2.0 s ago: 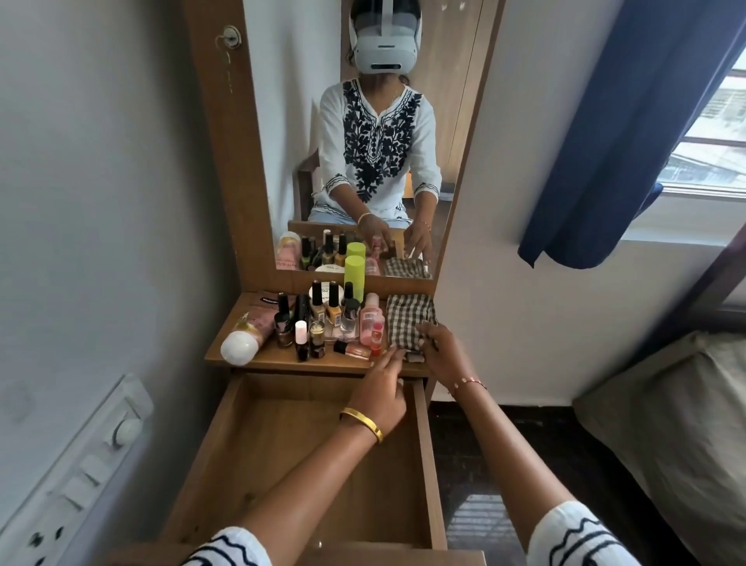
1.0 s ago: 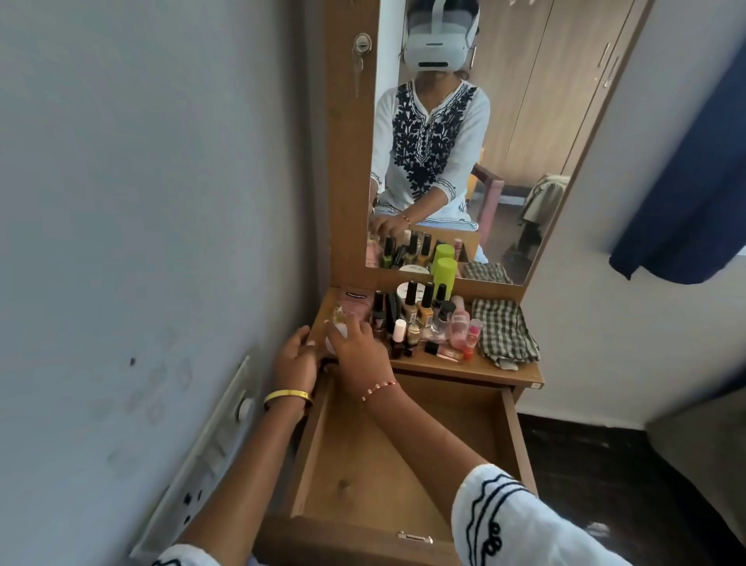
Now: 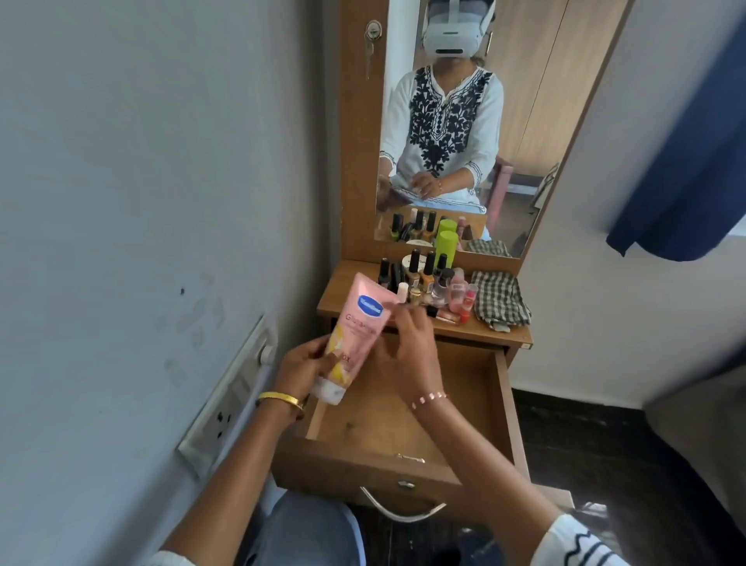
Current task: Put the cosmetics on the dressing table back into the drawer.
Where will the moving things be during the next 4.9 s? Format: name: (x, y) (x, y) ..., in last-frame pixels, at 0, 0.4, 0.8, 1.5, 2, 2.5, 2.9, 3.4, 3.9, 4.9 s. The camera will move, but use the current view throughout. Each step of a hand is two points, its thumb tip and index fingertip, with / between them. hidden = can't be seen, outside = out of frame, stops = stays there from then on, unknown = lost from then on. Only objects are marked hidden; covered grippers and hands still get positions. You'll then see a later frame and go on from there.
pink Vaseline lotion tube: (353, 336) (389, 389) (393, 421) (387, 442) stops
lime green bottle: (445, 249) (445, 249) (445, 249) (445, 249) (445, 249) (445, 249) (445, 249) (445, 249) (445, 249) (414, 223)
left hand: (339, 355)/(339, 341) (356, 393)/(365, 374) (355, 404)/(367, 396) (356, 413)/(354, 418) (362, 416)/(347, 437) (361, 408)/(362, 406) (379, 350)/(386, 344) (410, 243)/(417, 233) (407, 239)/(412, 229) (426, 235)/(412, 223)
right hand: (374, 336)/(383, 302) (428, 365)/(427, 365) (424, 420)/(427, 419) (414, 424)/(410, 416) (414, 430)/(407, 420) (416, 426)/(409, 414) (423, 351)/(419, 347) (464, 234)/(458, 227) (454, 248)/(442, 231) (465, 238)/(471, 250)

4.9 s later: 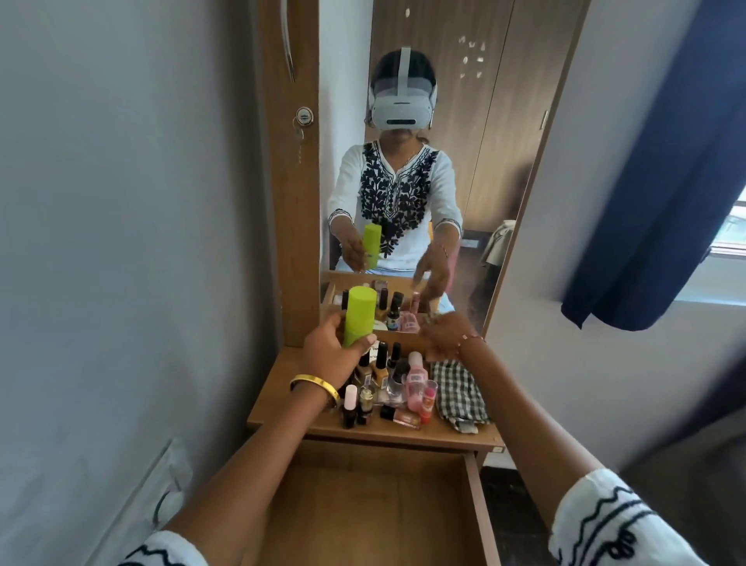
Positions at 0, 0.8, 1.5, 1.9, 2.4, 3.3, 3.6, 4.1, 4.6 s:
lime green bottle: (359, 317) (350, 327) (356, 404) (337, 521) (342, 539) (367, 562) (404, 559) outside outside
clear pink bottle with pale cap: (416, 382) (420, 360) (429, 374) (409, 546) outside outside stops
left hand: (374, 332)/(357, 315) (366, 343)/(350, 325) (375, 425)/(351, 392) (359, 551)/(339, 525) (360, 565)/(335, 529) outside/(365, 556) outside/(363, 540) outside/(364, 546) outside/(366, 554)
right hand: (420, 326)/(427, 340) (411, 361)/(427, 358) (422, 379)/(434, 356) (408, 551)/(403, 512) outside outside/(362, 528) (404, 563)/(407, 517) outside/(453, 562) outside

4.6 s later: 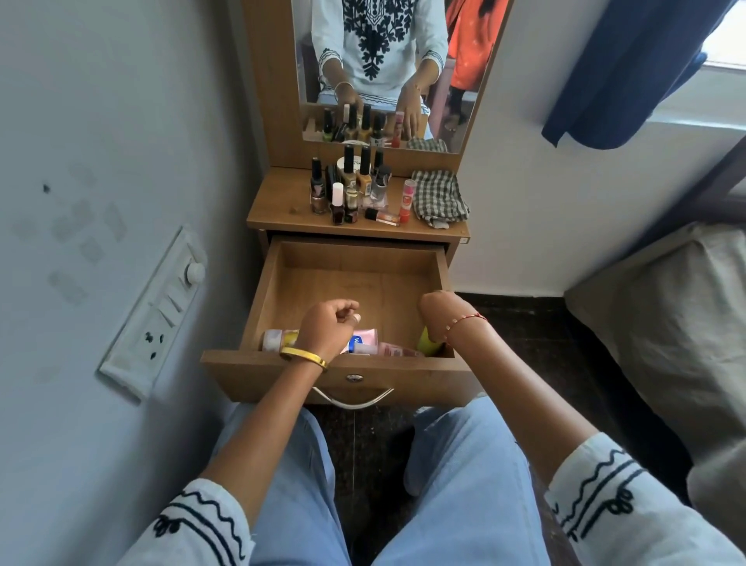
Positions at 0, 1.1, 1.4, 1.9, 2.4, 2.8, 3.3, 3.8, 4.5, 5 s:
lime green bottle: (429, 340) (431, 322) stops
pale gold nail polish, tall black cap: (349, 168) (349, 168) (349, 168) (349, 164) (340, 133) (343, 129) (332, 171) (300, 238) (285, 259) (285, 264)
orange nail polish, black cap: (365, 170) (365, 170) (365, 170) (365, 170) (356, 144) (362, 145) (352, 188) (328, 249) (307, 265) (304, 264)
left hand: (355, 313)/(356, 302) (302, 158)/(306, 149) (317, 166)/(311, 151) (315, 159)/(311, 143) (346, 132)/(346, 121) (345, 131)/(343, 121) (334, 167)/(332, 153) (299, 232)/(297, 221) (280, 256)/(282, 244) (276, 256)/(280, 250)
right hand: (430, 324)/(428, 314) (364, 137)/(358, 139) (352, 148)/(347, 135) (355, 153)/(352, 139) (351, 119)/(344, 109) (363, 119)/(356, 111) (359, 165)/(351, 161) (328, 228)/(325, 222) (313, 252)/(302, 251) (311, 256)/(300, 248)

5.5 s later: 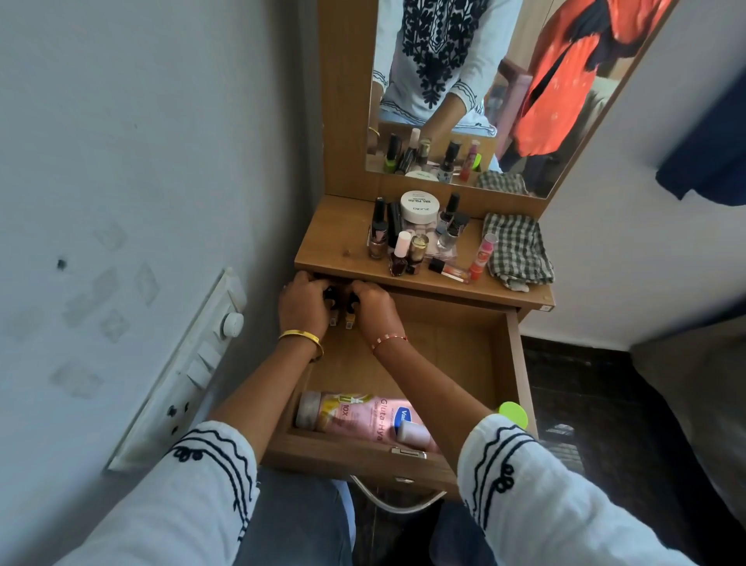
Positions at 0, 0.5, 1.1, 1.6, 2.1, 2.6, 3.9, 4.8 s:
small glittery gold nail polish: (416, 253) (416, 253) (416, 253) (418, 250) (434, 262) (418, 284) (382, 302) (323, 326)
clear nail polish, black cap: (450, 235) (450, 235) (450, 235) (450, 235) (450, 235) (450, 235) (450, 236) (362, 332)
left hand: (322, 291)/(329, 282) (320, 293)/(328, 280) (352, 278)/(357, 265) (385, 255)/(387, 232) (386, 271)/(388, 250) (403, 286)/(396, 274) (383, 297)/(383, 269) (321, 332)/(329, 308)
right hand: (359, 301)/(350, 293) (356, 301)/(346, 286) (395, 289)/(391, 281) (419, 254)/(417, 225) (446, 254)/(457, 238) (436, 282)/(441, 280) (464, 226)/(460, 207) (368, 327)/(366, 308)

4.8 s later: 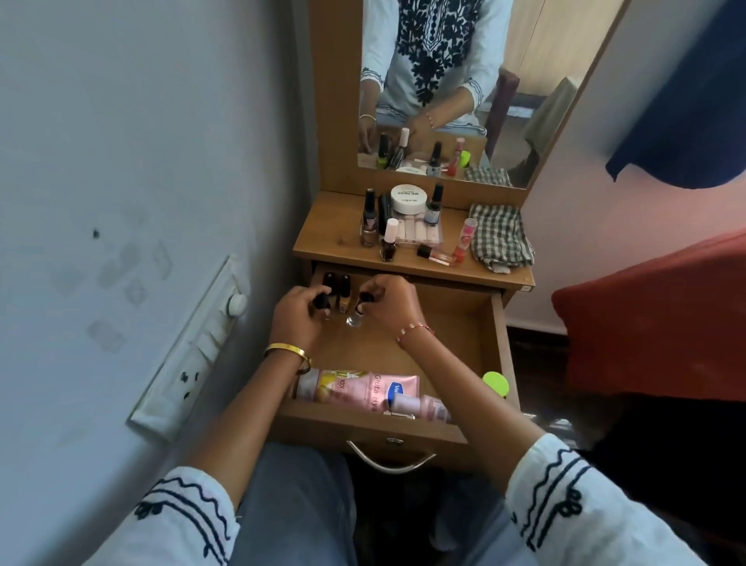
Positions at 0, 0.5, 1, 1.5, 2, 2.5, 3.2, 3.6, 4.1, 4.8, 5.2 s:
clear nail polish, black cap: (358, 310) (346, 311) (343, 302) (346, 306) (343, 304) (343, 305) (345, 300) (345, 308) stops
brown nail polish, black cap: (368, 219) (368, 219) (368, 219) (368, 219) (368, 219) (368, 219) (368, 219) (368, 219) (368, 219) (366, 223) (351, 230)
left hand: (320, 312)/(327, 289) (322, 305)/(330, 284) (324, 293)/(323, 286) (320, 303)/(326, 284) (321, 309)/(326, 283) (318, 310)/(324, 287) (321, 297)/(326, 283) (339, 258)/(344, 246) (363, 217)/(357, 199) (371, 223)/(367, 203) (353, 230)/(349, 208)
right hand: (363, 305)/(361, 289) (349, 313)/(342, 297) (346, 305)/(341, 288) (349, 313)/(348, 296) (345, 313)/(346, 293) (348, 311)/(346, 295) (351, 305)/(355, 287) (381, 254)/(381, 252) (409, 185)/(405, 189) (382, 194)/(371, 191) (382, 187)/(379, 177)

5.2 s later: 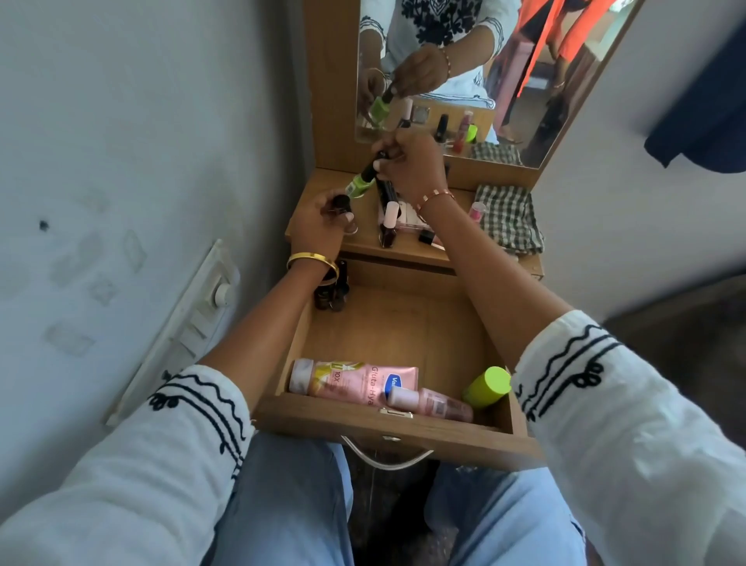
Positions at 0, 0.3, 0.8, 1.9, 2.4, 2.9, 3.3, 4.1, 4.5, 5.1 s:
brown nail polish, black cap: (345, 216) (333, 229) (345, 298) (348, 303) (348, 304) (346, 303) (346, 304) (344, 299) (353, 300) (353, 300)
lime green nail polish, black cap: (365, 179) (360, 196) (378, 288) (381, 298) (368, 290) (354, 277) (352, 274) (352, 274) (352, 274) hidden
left hand: (348, 215)/(344, 191) (333, 231)/(327, 205) (346, 304)/(341, 278) (344, 300)/(342, 282) (344, 305)/(338, 274) (336, 299)/(337, 273) (328, 296)/(336, 273) (327, 296)/(338, 275) (338, 291)/(343, 272) (361, 244)/(362, 224)
right hand: (379, 168)/(377, 157) (376, 184)/(371, 169) (385, 272)/(382, 259) (387, 290)/(380, 279) (378, 283)/(367, 269) (363, 279)/(351, 260) (361, 301)/(360, 287) (355, 300)/(355, 283) (364, 296)/(362, 280) (384, 237)/(396, 221)

